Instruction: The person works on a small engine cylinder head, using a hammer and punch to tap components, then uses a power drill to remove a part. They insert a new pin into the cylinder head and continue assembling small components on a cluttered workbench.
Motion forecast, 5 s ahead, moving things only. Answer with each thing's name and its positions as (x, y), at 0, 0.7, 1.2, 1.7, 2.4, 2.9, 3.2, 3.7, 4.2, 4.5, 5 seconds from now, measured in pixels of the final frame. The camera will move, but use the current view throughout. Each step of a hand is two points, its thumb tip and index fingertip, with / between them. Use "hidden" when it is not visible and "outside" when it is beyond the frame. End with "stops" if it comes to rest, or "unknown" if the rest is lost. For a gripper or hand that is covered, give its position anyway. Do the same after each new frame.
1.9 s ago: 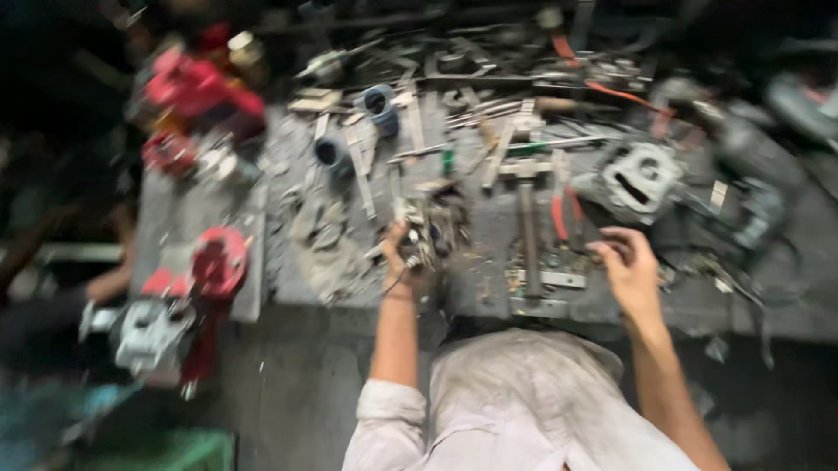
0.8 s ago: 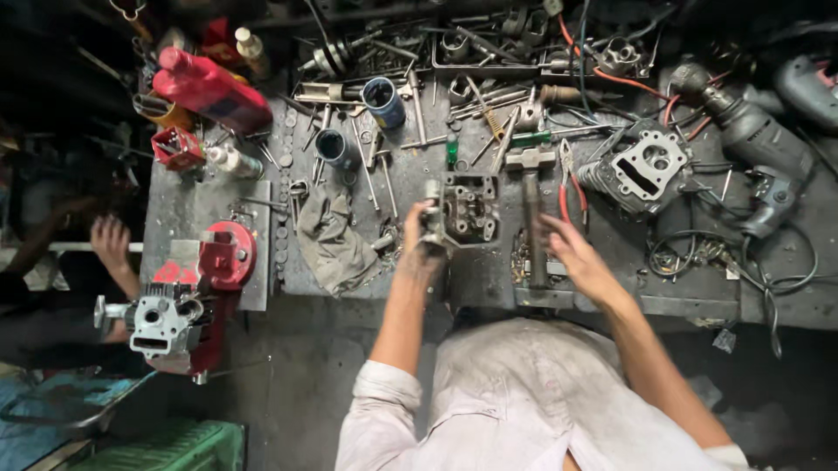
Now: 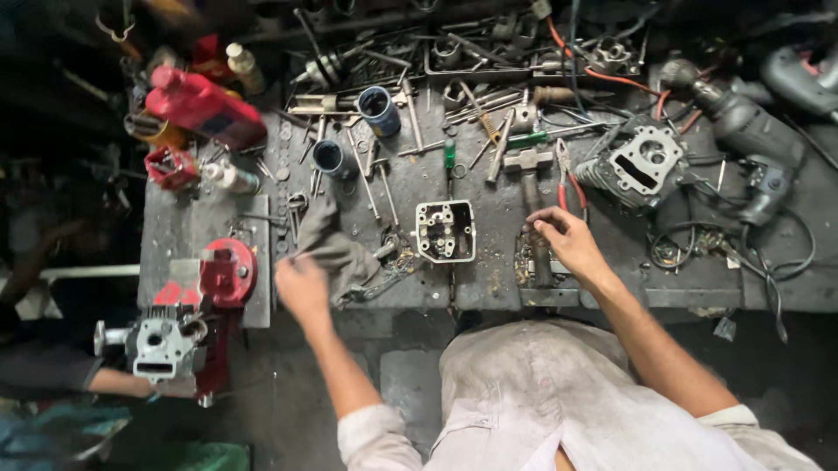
grey rag: (335, 251) (277, 222) (347, 211) (385, 201) (344, 209) (351, 207) (351, 209) (370, 195) (363, 204) stops
green-handled screwdriver: (449, 160) (460, 139) (542, 138) (454, 120) (469, 114) (439, 143) (433, 158) (435, 162) (445, 152) (456, 131) (466, 121)
left hand: (301, 252)/(290, 256) (357, 200)/(350, 186) (431, 222)/(429, 208) (380, 224)/(396, 209) (424, 191)/(407, 181) (431, 229)/(428, 217) (430, 224)/(427, 215) (432, 213)/(427, 198) (429, 202)/(430, 197) (422, 218)/(427, 207) (417, 210)/(423, 184)
right hand: (537, 224)/(529, 220) (443, 136)/(451, 128) (550, 133)/(542, 114) (463, 124)/(447, 111) (475, 115)/(459, 105) (439, 144)/(426, 144) (426, 161)/(422, 152) (427, 181)/(421, 164) (443, 166)/(439, 122) (457, 135)/(450, 139) (464, 122)/(457, 126)

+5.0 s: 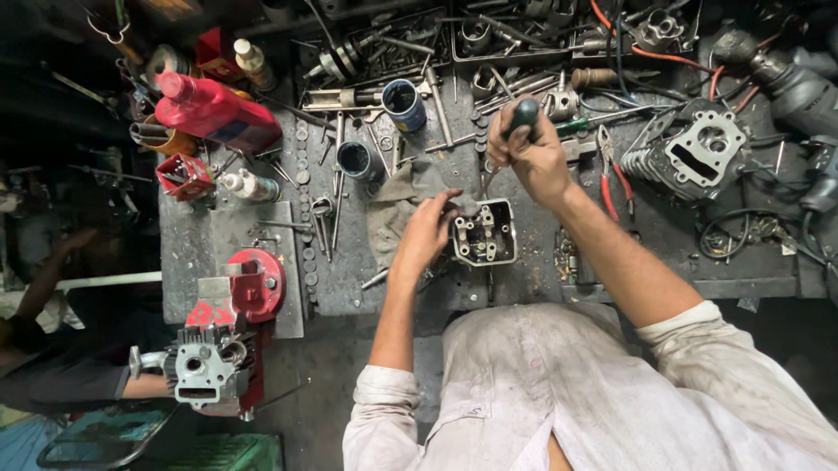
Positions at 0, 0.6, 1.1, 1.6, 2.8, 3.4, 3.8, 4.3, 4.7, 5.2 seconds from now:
green-handled screwdriver: (519, 124) (478, 156) (463, 181) hidden (481, 176) (474, 188) (465, 200) (452, 192) (459, 183) (454, 175)
left hand: (452, 214)/(458, 186) (449, 218)/(459, 185) (468, 201)/(470, 183) (468, 203)/(468, 188) (493, 151)/(481, 181) (485, 156)/(465, 190) (476, 206)/(470, 190) (458, 196)/(457, 184) (454, 148)/(463, 174) (475, 223)/(463, 200)
right hand: (517, 126)/(506, 129) (472, 163)/(468, 163) (414, 128)/(415, 78) (387, 188)/(399, 145) (486, 202)/(496, 184) (487, 206)/(493, 191) (478, 212)/(488, 192) (479, 210)/(488, 192) (485, 207)/(490, 193) (434, 139)/(443, 168)

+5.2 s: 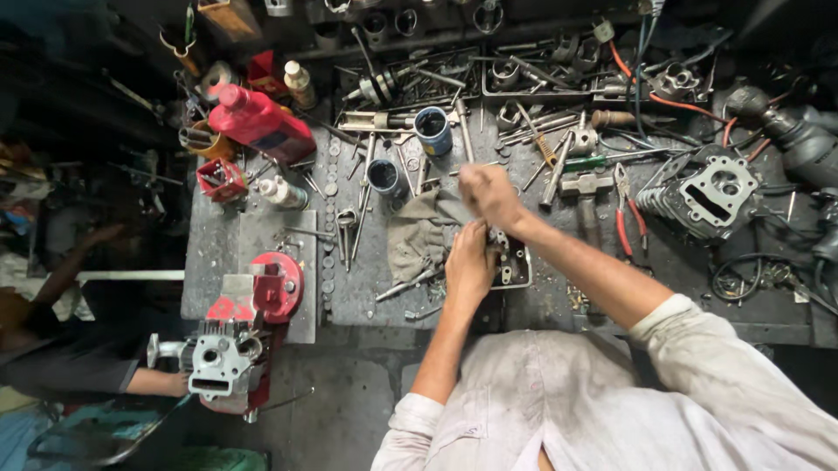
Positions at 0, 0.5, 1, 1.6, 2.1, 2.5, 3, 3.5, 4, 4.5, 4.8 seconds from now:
grey rag: (420, 235) (411, 235) (457, 236) (429, 314) (493, 325) (495, 329) (479, 331) (472, 335) (474, 324) stops
green-handled screwdriver: (479, 199) (575, 190) (535, 265) (489, 304) (533, 300) (569, 322) (525, 329) (506, 327) (527, 328) (560, 314) (569, 307)
left hand: (493, 249)/(483, 226) (470, 233)/(470, 225) (432, 214)/(433, 209) (406, 312)/(416, 287) (493, 310)/(491, 302) (492, 284)/(475, 291) (485, 281)/(467, 273) (482, 296)/(476, 289) (499, 259)/(494, 228) (511, 315)/(480, 245) (512, 302)/(482, 242)
right hand: (465, 164)/(469, 192) (581, 149)/(575, 177) (513, 275)/(511, 254) (472, 311)/(461, 298) (513, 312)/(508, 290) (544, 317)/(550, 324) (523, 353)/(535, 353) (490, 352)/(504, 350) (511, 342)/(509, 310) (577, 331)/(559, 298) (551, 311)/(558, 308)

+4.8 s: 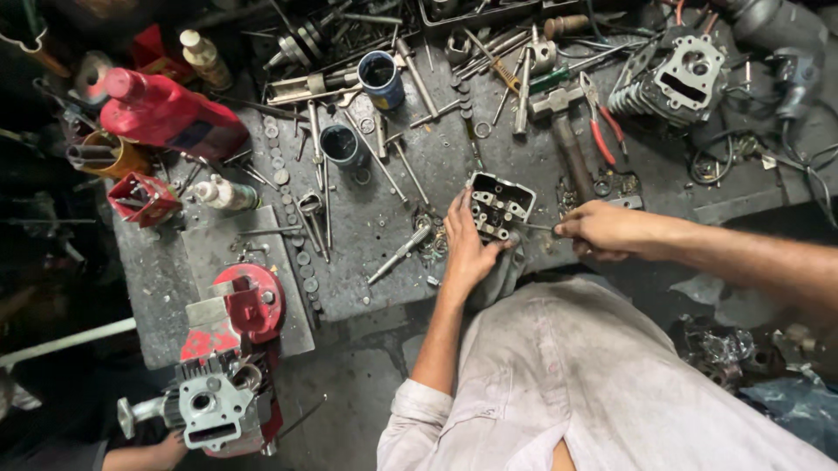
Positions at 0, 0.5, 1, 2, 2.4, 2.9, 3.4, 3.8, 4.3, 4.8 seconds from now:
grey rag: (500, 275) (500, 275) (500, 275) (500, 275) (500, 275) (515, 262) (528, 250) (537, 242) (491, 239) (376, 218)
green-handled screwdriver: (570, 232) (561, 228) (559, 227) (561, 222) (559, 220) (604, 214) (616, 112) (525, 118) stops
left hand: (512, 243)/(467, 189) (512, 242)/(459, 200) (515, 240)/(460, 195) (514, 240)/(461, 200) (512, 238)/(460, 198) (525, 236)/(525, 196) (527, 243)/(532, 222) (524, 257)/(496, 255) (421, 246)/(407, 249) (528, 244)/(463, 211)
right hand: (555, 240)/(559, 236) (572, 236)/(581, 225) (588, 239)/(576, 219) (555, 224)/(569, 241) (550, 226)/(571, 234) (562, 230)/(559, 233) (567, 140)/(559, 144) (476, 113)/(477, 80) (533, 160)/(529, 152) (523, 193)/(516, 185)

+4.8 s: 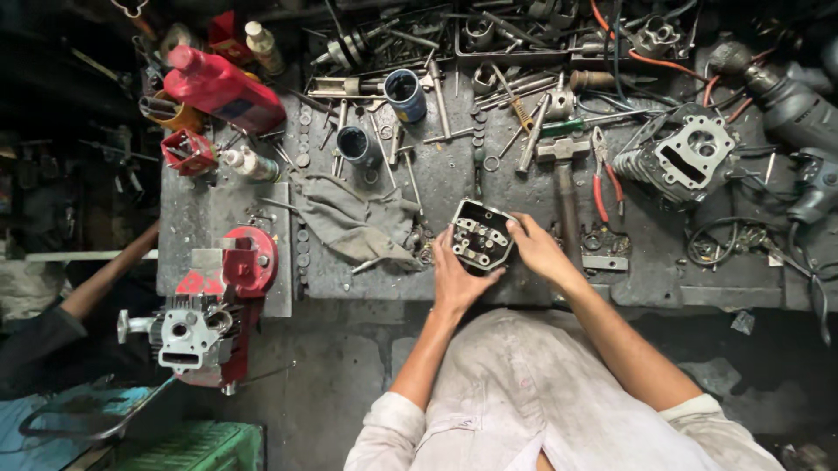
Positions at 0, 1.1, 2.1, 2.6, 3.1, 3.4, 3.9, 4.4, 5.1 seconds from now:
small engine cylinder head with open rocker housing: (481, 237) (506, 228) (547, 194) (513, 215) (504, 231) stops
steel rod punch: (448, 136) (448, 136) (448, 136) (448, 136) (448, 136) (462, 129) (444, 113) (444, 40) (432, 43)
left hand: (503, 272)/(449, 225) (490, 279)/(489, 201) (500, 246)/(481, 216) (490, 262)/(488, 170) (482, 200)/(488, 153) (460, 115)/(452, 110) (462, 108)/(446, 110) (449, 54)/(441, 49) (397, 222)/(368, 205)
right hand: (513, 223)/(511, 214) (553, 239)/(558, 232) (624, 267)/(631, 233) (563, 249)/(560, 234) (556, 241)/(545, 238) (571, 248)/(560, 246) (571, 249)/(560, 246) (573, 255)/(562, 252) (566, 236)/(557, 235)

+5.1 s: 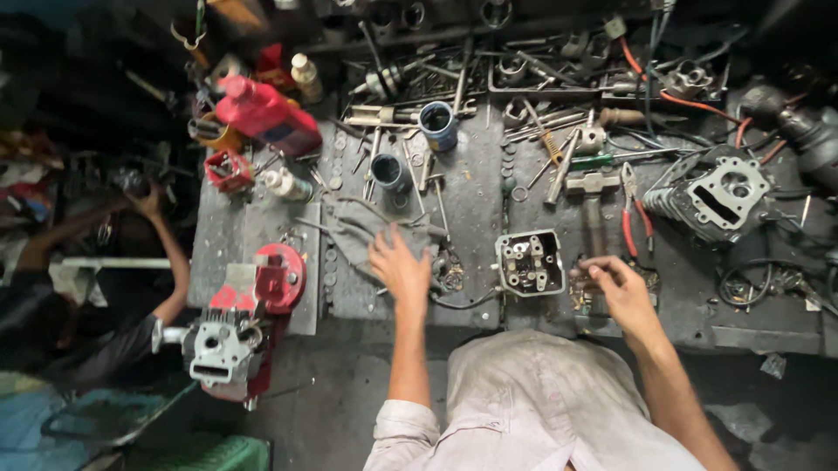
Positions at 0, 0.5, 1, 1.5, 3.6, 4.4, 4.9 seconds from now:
grey rag: (369, 235) (385, 245) (401, 250) (561, 247) (378, 264) stops
yellow-green cardboard box: hidden hidden hidden hidden outside (697, 118) (512, 159)
left hand: (424, 249)/(396, 232) (381, 248)/(365, 255) (380, 232)/(367, 236) (569, 279)/(543, 254) (356, 253)/(346, 244) (531, 190)/(554, 161) (467, 183)/(505, 163)
right hand: (593, 269)/(583, 268) (531, 262)/(522, 261) (523, 283)/(514, 285) (554, 236)/(518, 228) outside (720, 118)/outside (515, 160)/(519, 95)

